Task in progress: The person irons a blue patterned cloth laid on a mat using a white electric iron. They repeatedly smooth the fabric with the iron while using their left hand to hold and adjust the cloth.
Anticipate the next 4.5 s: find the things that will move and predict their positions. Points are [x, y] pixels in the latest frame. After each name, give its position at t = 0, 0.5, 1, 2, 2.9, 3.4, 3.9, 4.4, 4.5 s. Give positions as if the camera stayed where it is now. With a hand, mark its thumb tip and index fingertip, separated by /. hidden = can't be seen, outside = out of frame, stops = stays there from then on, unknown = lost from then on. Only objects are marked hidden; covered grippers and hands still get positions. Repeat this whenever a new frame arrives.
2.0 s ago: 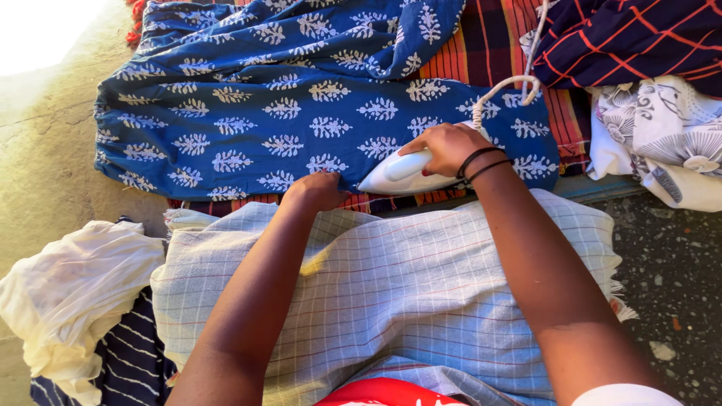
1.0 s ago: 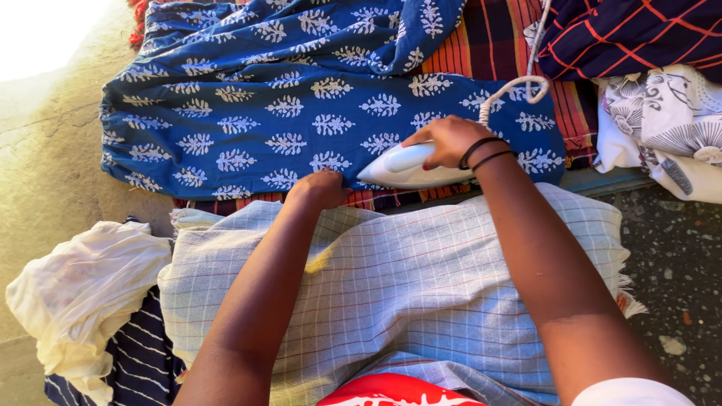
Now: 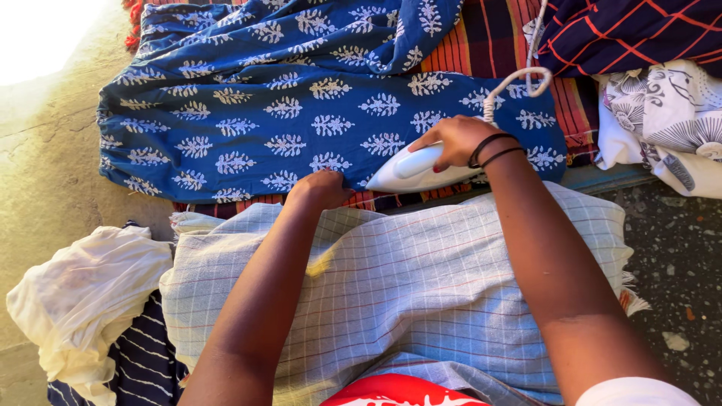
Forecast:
white electric iron: [426, 167] [485, 141] [496, 141] [520, 138] [556, 127] [552, 125] [493, 136] [446, 121] [449, 133]
right hand: [438, 174]/[411, 148] [485, 133]/[483, 106] [493, 126]/[516, 111] [519, 128]/[543, 97] [561, 113]/[585, 89] [558, 112]/[584, 86] [495, 129]/[496, 94] [441, 112]/[446, 79] [442, 125]/[448, 92]

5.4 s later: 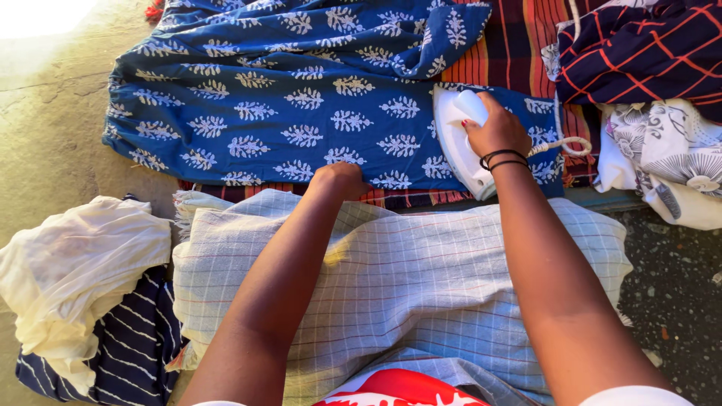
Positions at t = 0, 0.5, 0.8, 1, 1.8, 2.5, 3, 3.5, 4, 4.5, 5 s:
white electric iron: [468, 138] [475, 142] [477, 143] [477, 141] [478, 142] [462, 147] [442, 127] [452, 135] [463, 141] [478, 132] [487, 134]
left hand: [368, 188]/[355, 186] [376, 178]/[362, 164] [367, 165]/[349, 138] [319, 132]/[308, 103] [260, 85]/[268, 80] [263, 87]/[267, 85] [274, 86]/[276, 86] [269, 87]/[272, 85] [271, 91]/[274, 90] [280, 97]/[281, 97] [280, 97]/[281, 98]
right hand: [464, 124]/[477, 96] [469, 129]/[483, 103] [473, 134]/[486, 108] [474, 131]/[486, 107] [474, 131]/[486, 107] [456, 139]/[466, 117] [433, 112]/[451, 83] [445, 117]/[469, 91] [456, 128]/[481, 101] [474, 109]/[503, 85] [483, 117]/[515, 93]

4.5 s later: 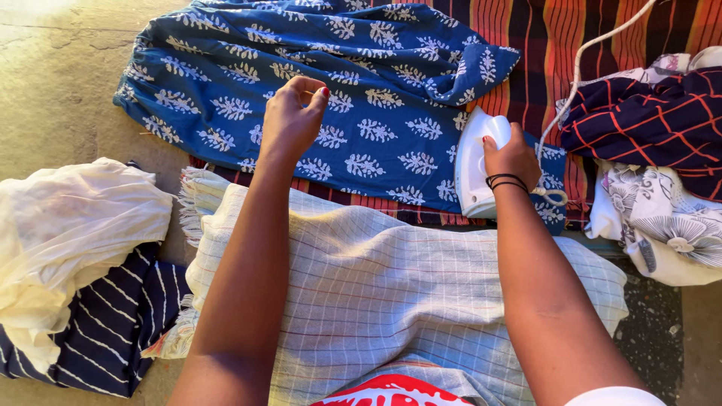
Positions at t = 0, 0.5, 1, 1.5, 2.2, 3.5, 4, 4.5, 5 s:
white electric iron: [483, 160] [490, 163] [473, 171] [444, 171] [383, 158] [352, 160] [338, 157] [293, 137] [297, 136]
left hand: [323, 88]/[319, 88] [322, 88]/[319, 89] [326, 91]/[321, 90] [271, 75]/[263, 75] [302, 112]/[281, 114] [259, 123]/[246, 135] [257, 118]/[253, 119] [223, 96]/[224, 90] [263, 162]/[231, 100]
right hand: [484, 139]/[512, 123] [491, 148]/[520, 132] [469, 165]/[481, 137] [443, 174]/[439, 143] [379, 161]/[373, 134] [347, 163]/[345, 136] [332, 162]/[328, 131] [286, 141]/[284, 112] [298, 145]/[293, 110]

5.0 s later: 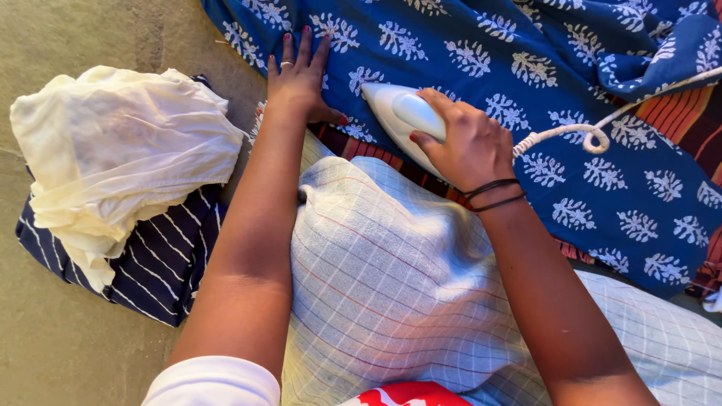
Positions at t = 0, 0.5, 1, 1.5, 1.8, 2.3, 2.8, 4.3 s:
white electric iron: [414, 125] [392, 103] [408, 133] [411, 140] [397, 111] [443, 119] [471, 136] [398, 129]
left hand: [341, 125]/[325, 34] [335, 127]/[318, 30] [334, 130]/[318, 34] [335, 131]/[317, 37] [334, 131]/[315, 35] [336, 135]/[319, 42] [336, 136]/[319, 41] [329, 135]/[312, 39]
right hand: [411, 137]/[422, 89] [382, 97]/[395, 55] [398, 132]/[413, 91] [405, 145]/[418, 99] [387, 106]/[402, 67] [434, 107]/[457, 68] [458, 126]/[483, 91] [388, 130]/[403, 91]

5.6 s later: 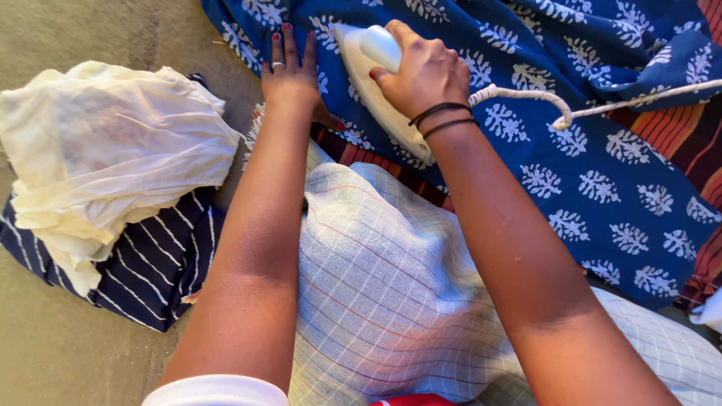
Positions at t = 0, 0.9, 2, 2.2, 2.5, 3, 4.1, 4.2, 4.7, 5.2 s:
white electric iron: [384, 85] [476, 138] [541, 168] [540, 185] [534, 182] [575, 201] [578, 198] [576, 200] [557, 205] [553, 198]
blue leaf-patterned trousers: [474, 82] [474, 82] [474, 82] [474, 82] [474, 82] [474, 82] [473, 93] [473, 94] [470, 101] [477, 108]
left hand: [338, 131]/[306, 26] [337, 130]/[308, 23] [331, 128]/[302, 17] [334, 126]/[308, 27] [389, 127]/[376, 98] [439, 170]/[429, 162] [451, 196]/[449, 200] [453, 197]/[452, 202] [446, 223]/[451, 216] [468, 186]/[450, 163]
right hand: [374, 76]/[390, 26] [465, 127]/[494, 84] [535, 155]/[574, 123] [535, 176]/[572, 145] [529, 168]/[563, 138] [572, 197]/[605, 164] [579, 190]/[613, 163] [578, 192]/[611, 164] [555, 197]/[584, 168] [551, 185]/[581, 160]

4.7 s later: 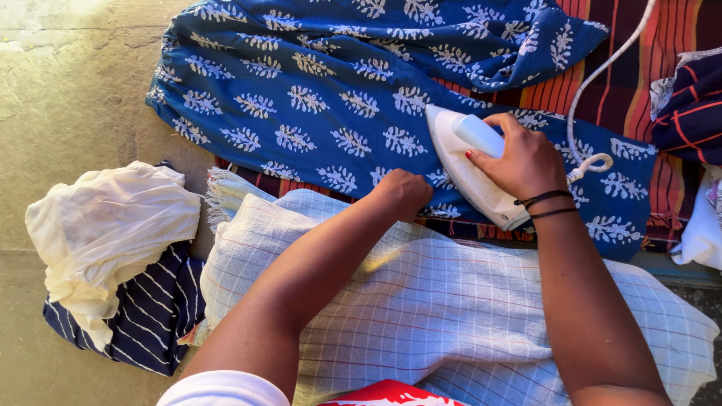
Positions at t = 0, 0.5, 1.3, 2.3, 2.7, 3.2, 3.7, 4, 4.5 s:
white electric iron: [477, 164] [475, 159] [468, 168] [449, 139] [466, 148] [494, 153] [518, 152] [508, 160] [424, 134]
left hand: [409, 213]/[414, 205] [408, 173]/[391, 161] [251, 137]/[198, 142] [380, 85]/[391, 74] [380, 111]/[381, 78] [375, 135]/[338, 77] [377, 142]/[333, 82] [376, 142]/[329, 82] [376, 141]/[327, 83]
right hand: [467, 157]/[488, 124] [466, 148]/[487, 119] [457, 167]/[473, 134] [442, 127]/[458, 95] [457, 135]/[479, 103] [489, 142]/[510, 113] [514, 137]/[539, 108] [500, 152]/[518, 118] [412, 118]/[424, 88]

